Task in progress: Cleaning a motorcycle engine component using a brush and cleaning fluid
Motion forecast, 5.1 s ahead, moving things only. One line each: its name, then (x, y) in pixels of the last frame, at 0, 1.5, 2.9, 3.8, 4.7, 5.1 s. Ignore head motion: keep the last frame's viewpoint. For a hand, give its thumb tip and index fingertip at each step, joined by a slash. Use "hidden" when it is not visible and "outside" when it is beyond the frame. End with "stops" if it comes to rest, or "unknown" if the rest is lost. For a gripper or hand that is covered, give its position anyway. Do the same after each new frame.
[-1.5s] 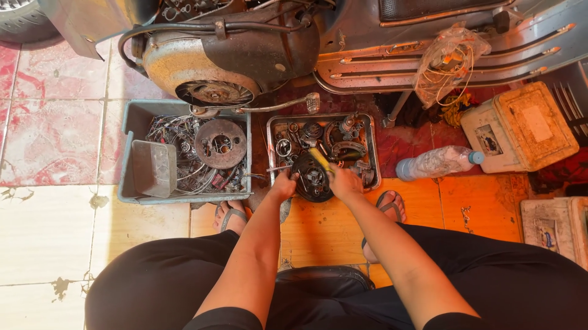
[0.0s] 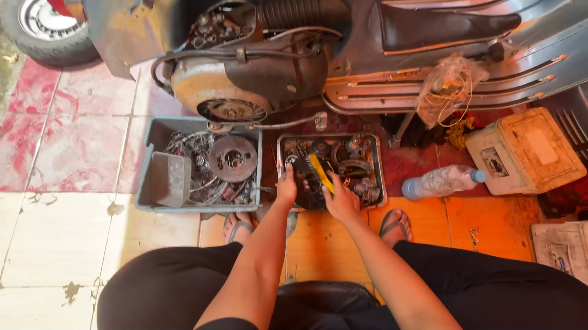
dark round metal engine plate: (310, 182) (308, 179) (322, 190) (312, 193) (310, 195) (314, 187)
yellow-handled wire brush: (324, 180) (327, 172) (346, 169) (330, 182) (351, 182) (343, 178)
left hand: (291, 162)/(294, 173) (286, 162)/(294, 180) (310, 165)/(322, 178) (294, 168)/(289, 179) stops
right hand: (324, 188)/(327, 173) (331, 185)/(328, 180) (343, 175)/(347, 171) (335, 186)/(332, 185) (350, 184)/(350, 182) (340, 180)/(340, 178)

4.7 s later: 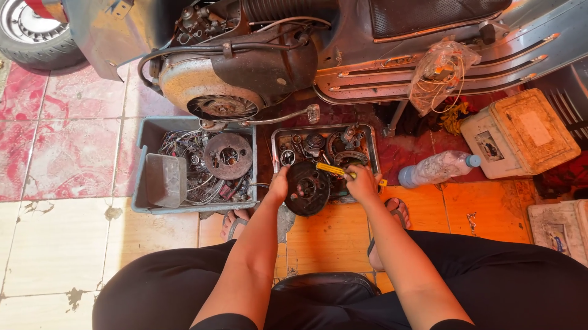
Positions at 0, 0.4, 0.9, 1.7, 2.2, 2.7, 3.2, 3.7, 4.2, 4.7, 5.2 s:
dark round metal engine plate: (306, 189) (309, 181) (299, 171) (296, 165) (293, 162) (293, 161) (297, 168) (291, 166) (309, 179) (312, 176) (311, 182)
yellow-handled wire brush: (346, 174) (337, 171) (336, 173) (328, 177) (320, 183) (315, 179) (321, 170) (326, 175) (330, 167) (341, 163) (338, 164)
left hand: (291, 163)/(285, 175) (291, 161)/(288, 174) (276, 153)/(283, 165) (273, 159)/(284, 166) (266, 159)/(279, 165) (268, 157)/(279, 162) (276, 158)/(285, 164) (266, 158)/(272, 165) (293, 157)/(292, 171) (295, 154)/(295, 167) (297, 158)/(295, 171)
right hand: (345, 176)/(345, 174) (335, 173)/(335, 171) (338, 178)/(338, 175) (326, 184)/(329, 175) (319, 200)/(321, 195) (313, 199)/(313, 194) (318, 186)/(320, 179) (326, 181)/(327, 178) (331, 172)/(329, 162) (340, 167)/(337, 160) (338, 167)/(334, 161)

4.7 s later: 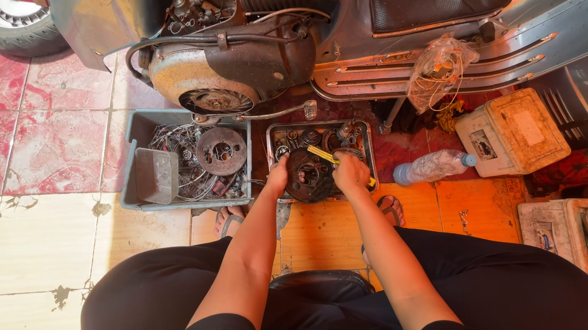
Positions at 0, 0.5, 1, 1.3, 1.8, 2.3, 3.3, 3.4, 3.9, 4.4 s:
dark round metal engine plate: (308, 176) (307, 182) (289, 161) (303, 170) (291, 157) (286, 155) (281, 151) (283, 150) (282, 154) (288, 162)
yellow-handled wire brush: (337, 163) (334, 164) (337, 173) (339, 166) (337, 172) (340, 171) (328, 173) (330, 171) (321, 187) (329, 182)
left hand: (291, 153)/(290, 166) (293, 157)/(290, 170) (263, 153)/(273, 159) (280, 153)/(284, 166) (265, 147)/(280, 156) (258, 151)/(273, 159) (255, 141)/(273, 148) (257, 140)/(276, 147) (257, 146)/(277, 155) (264, 150)/(280, 160)
right hand: (337, 167)/(334, 160) (334, 167)/(330, 161) (336, 177)/(337, 172) (340, 171)/(339, 165) (337, 176)/(336, 170) (340, 175)/(338, 167) (328, 179)/(325, 173) (330, 177)/(329, 172) (320, 192)/(318, 188) (328, 189)/(327, 184)

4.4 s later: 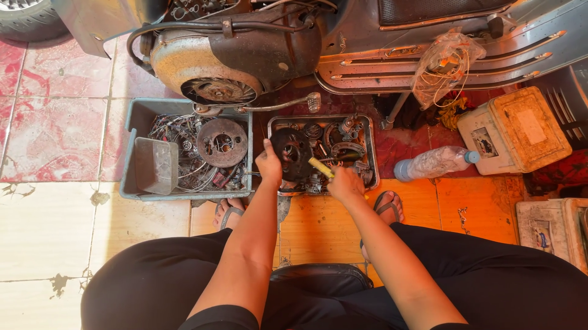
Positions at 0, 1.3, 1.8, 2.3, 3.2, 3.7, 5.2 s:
dark round metal engine plate: (290, 154) (279, 146) (287, 149) (288, 149) (284, 149) (288, 149) (283, 153)
yellow-handled wire brush: (331, 175) (309, 185) (326, 177) (330, 176) (320, 181) (328, 177) (328, 177)
right hand: (330, 182)/(329, 177) (307, 195)/(308, 189) (326, 188)/(325, 183) (329, 182)/(330, 177) (318, 193)/(320, 188) (326, 184)/(328, 181) (324, 183)/(325, 178)

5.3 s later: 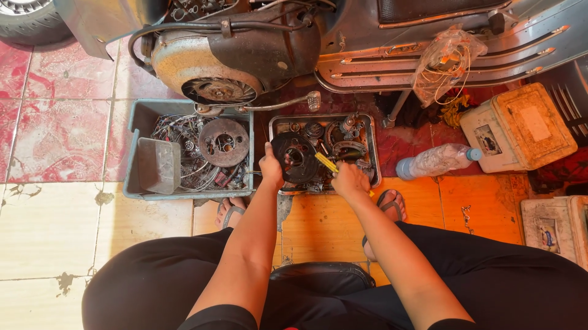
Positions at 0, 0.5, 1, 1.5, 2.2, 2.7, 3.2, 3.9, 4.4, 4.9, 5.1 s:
dark round metal engine plate: (294, 157) (291, 159) (294, 164) (306, 187) (303, 192) (287, 155) (285, 145) (282, 144) (283, 145) (292, 147) (284, 144)
yellow-handled wire brush: (337, 171) (334, 173) (343, 173) (334, 167) (332, 168) (326, 182) (315, 180) (309, 181) (313, 181) (336, 169) (311, 180)
left hand: (269, 143)/(284, 153) (265, 146)/(279, 155) (269, 144)/(281, 155) (295, 158)/(301, 170) (298, 164)/(299, 174) (257, 145)/(265, 157) (259, 141)/(275, 146) (256, 139)/(275, 144) (257, 139)/(276, 144) (265, 136)/(284, 143) (257, 135)/(276, 141)
right hand: (336, 176)/(335, 171) (332, 179)/(331, 173) (342, 174)/(339, 172) (332, 172)/(328, 166) (329, 174)/(325, 168) (324, 186)/(324, 183) (313, 192)/(315, 185) (309, 191)/(310, 185) (311, 193)/(314, 190) (334, 180)/(334, 173) (311, 193)/(311, 187)

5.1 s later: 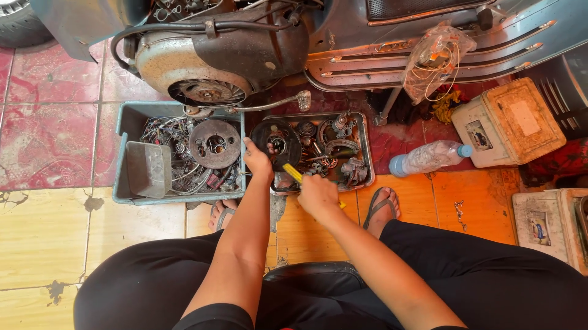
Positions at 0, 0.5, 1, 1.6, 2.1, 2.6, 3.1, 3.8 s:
dark round metal engine plate: (276, 145) (280, 145) (305, 148) (303, 162) (287, 156) (279, 148) stops
yellow-handled wire brush: (304, 181) (326, 163) (338, 161) (340, 160) (332, 169) (311, 184) (313, 184) (308, 184)
left hand: (248, 137)/(268, 142) (248, 141)/(267, 144) (276, 146)/(287, 145) (279, 141)/(295, 156) (257, 141)/(276, 155) (256, 132)/(270, 147) (257, 135)/(272, 150) (254, 133)/(269, 147)
right hand: (305, 194)/(304, 188) (325, 166)/(327, 166) (328, 160)/(330, 162) (328, 159)/(334, 154) (333, 172)/(329, 164) (311, 190)/(308, 183) (312, 193)/(309, 186) (312, 196)/(306, 183)

